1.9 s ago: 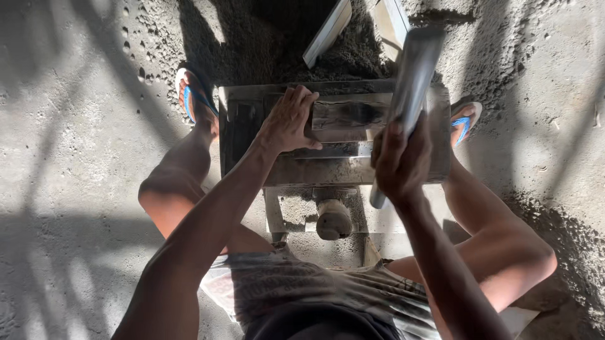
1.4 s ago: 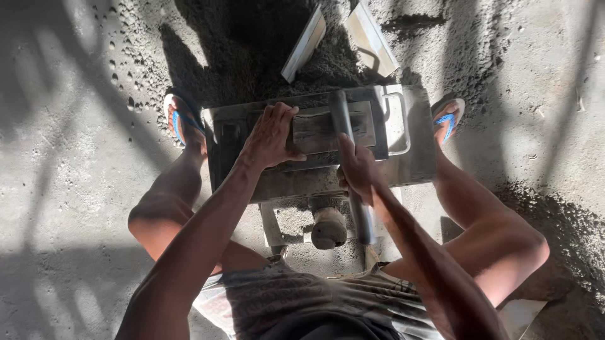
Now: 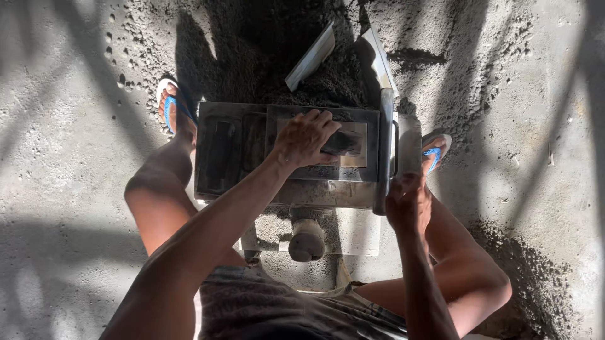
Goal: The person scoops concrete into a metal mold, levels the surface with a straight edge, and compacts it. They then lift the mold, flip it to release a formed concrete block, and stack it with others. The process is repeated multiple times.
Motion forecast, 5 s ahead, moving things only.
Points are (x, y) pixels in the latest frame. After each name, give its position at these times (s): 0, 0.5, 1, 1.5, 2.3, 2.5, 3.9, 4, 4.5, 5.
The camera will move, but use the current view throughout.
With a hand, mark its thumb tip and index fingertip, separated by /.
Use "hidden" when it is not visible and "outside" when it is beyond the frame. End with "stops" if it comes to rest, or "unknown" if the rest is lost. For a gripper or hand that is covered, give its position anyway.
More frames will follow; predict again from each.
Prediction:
metal pipe: (385, 151) (388, 133) stops
wooden press plate with black grip: (331, 144) (180, 115) (148, 238) (161, 228) (182, 212) stops
flat rectangular trowel: hidden hidden hidden hidden hidden outside outside outside outside (394, 164)
left hand: (340, 162)/(334, 128) (186, 139)/(167, 110) (157, 237)/(136, 229) (249, 95)/(240, 76) (391, 150)/(377, 116) (552, 216)/(554, 197) outside outside (579, 212)/(549, 195) (300, 124)/(299, 103)
right hand: (397, 179)/(402, 180) (186, 127)/(170, 104) (140, 231)/(125, 224) (284, 139)/(277, 123) (442, 121)/(452, 112) (586, 285)/(588, 296) outside outside (551, 275)/(559, 278) (379, 183)/(388, 178)

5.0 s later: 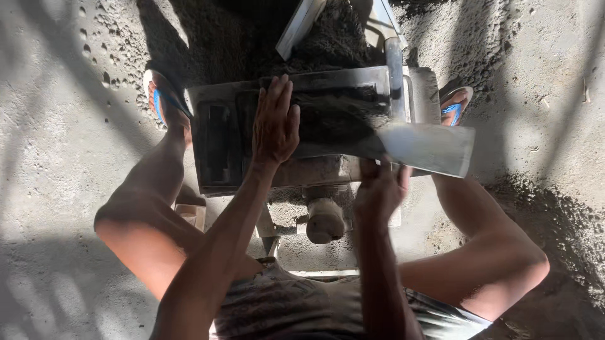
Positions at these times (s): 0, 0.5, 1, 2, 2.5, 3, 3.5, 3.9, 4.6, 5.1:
flat rectangular trowel: (406, 146) (298, 108) (363, 118) (355, 108) (289, 134) (391, 107) (390, 79) (320, 110) (356, 130) (404, 115)
left hand: (297, 114)/(293, 91) (213, 105)/(215, 78) (290, 111)/(285, 86) (265, 114)/(268, 86) (242, 111)/(240, 84) (289, 110)/(284, 84) (285, 105)/(281, 79) (249, 121)/(248, 92) (283, 123)/(278, 97) (295, 123)/(291, 96)
right hand: (391, 166)/(400, 160) (324, 116)/(342, 102) (371, 124)/(403, 101) (356, 114)/(373, 113) (299, 139)/(316, 121) (401, 114)/(417, 109) (401, 95)/(408, 85) (326, 114)/(342, 111) (360, 135)/(388, 121) (419, 123)/(441, 110)

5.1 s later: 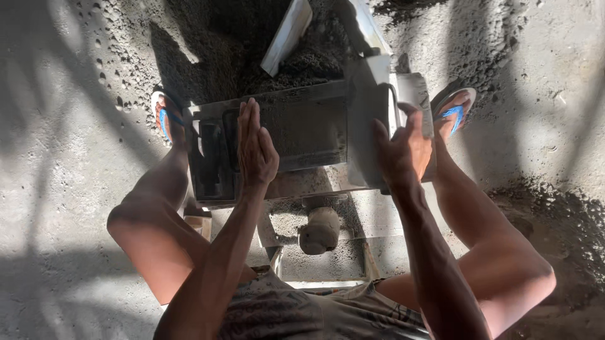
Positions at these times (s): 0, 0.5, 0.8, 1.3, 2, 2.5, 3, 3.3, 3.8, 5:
metal pipe: (384, 123) (384, 123) (384, 123) (384, 123) (384, 123) (383, 129) (384, 130) (385, 132) (393, 132) (325, 168)
black press plate: (213, 159) hidden hidden hidden (207, 159) (305, 136) (322, 135) (324, 133) (323, 128) (306, 142)
flat rectangular trowel: (372, 123) outside outside (587, 300) stops
left hand: (264, 138)/(259, 112) outside (573, 248)/(576, 243) (403, 140)/(407, 132) (213, 162)/(191, 169) (305, 157)/(290, 123) (330, 153)/(321, 123) (333, 153)/(323, 122) (344, 149)/(335, 104) (300, 169)/(282, 116)
right hand: (390, 130)/(413, 115) outside outside (444, 153)/(443, 149) (292, 147)/(291, 139) (400, 144)/(396, 151) (403, 142)/(397, 145) (409, 148)/(405, 145) (385, 117)/(385, 122) (306, 140)/(311, 164)

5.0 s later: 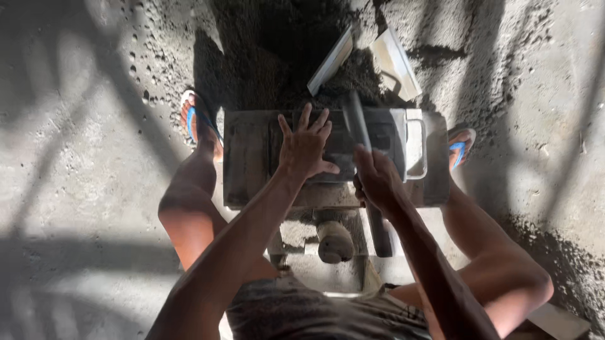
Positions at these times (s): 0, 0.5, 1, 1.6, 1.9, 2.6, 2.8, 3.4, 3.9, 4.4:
metal pipe: (367, 170) (368, 163) (383, 149) (384, 148) (363, 158) (370, 172) (365, 181) (445, 150) (434, 173) (434, 173)
black press plate: (340, 146) (344, 137) (343, 139) (343, 140) (343, 128) (346, 138) (344, 136) (347, 144) (347, 144) (344, 150)
left hand: (338, 169)/(329, 120) (340, 168)/(331, 120) (340, 168)/(329, 122) (336, 169)/(325, 120) (336, 169)/(324, 120) (338, 166)/(326, 123) (343, 168)/(326, 122) (279, 113)/(278, 124) (277, 115)/(269, 124) (273, 129)/(273, 143)
right hand: (360, 143)/(356, 165) (361, 146)/(356, 169) (378, 147)/(370, 162) (380, 125)/(369, 146) (358, 149)/(350, 172) (360, 163)/(357, 183) (356, 177)/(354, 193) (436, 153)/(448, 160) (422, 129)/(423, 123) (409, 111)/(404, 113)

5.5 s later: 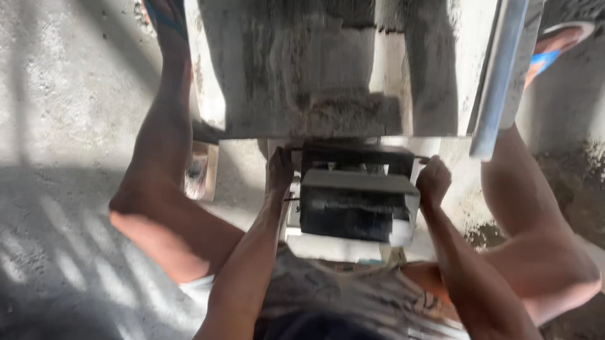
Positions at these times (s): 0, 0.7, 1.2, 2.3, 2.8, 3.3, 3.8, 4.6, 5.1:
black press plate: (350, 217) (362, 222) (363, 214) (225, 64) (225, 64) (225, 64) hidden hidden hidden
concrete block: (359, 187) (367, 173) (367, 173) (367, 173) (356, 186) (367, 120) hidden outside outside
thin rectangular base plate: hidden hidden hidden (335, 191) (360, 173) (344, 47) hidden hidden outside
left hand: (292, 151)/(293, 163) (347, 203)/(336, 193) (377, 246)/(374, 208) (228, 111)/(247, 118) (291, 160)/(309, 167) (226, 68)/(281, 90) unknown
right hand: (437, 164)/(423, 168) (447, 223)/(447, 203) (428, 260)/(441, 227) (401, 114)/(393, 95) (417, 184)/(397, 188) (434, 76)/(425, 82) unknown

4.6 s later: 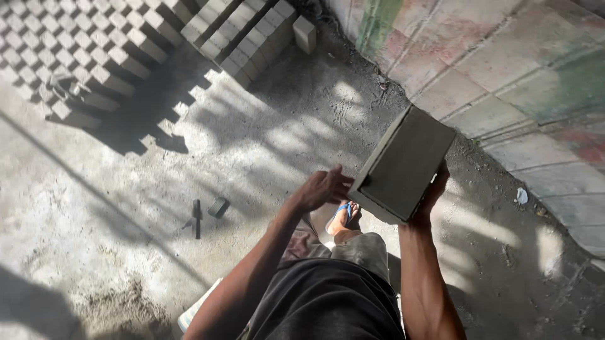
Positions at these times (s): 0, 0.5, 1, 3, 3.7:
concrete block: (406, 165) (277, 46) outside (302, 60) (286, 14)
thin rectangular base plate: (380, 151) (229, 6) outside (293, 63) (263, 31)
left hand: (343, 172)/(355, 189) outside outside (291, 36)/(294, 44) (260, 26)/(265, 34)
right hand: (438, 164)/(420, 157) (290, 25)/(290, 35) (297, 7)/(295, 9) (318, 84)/(315, 92) (283, 47)/(283, 51)

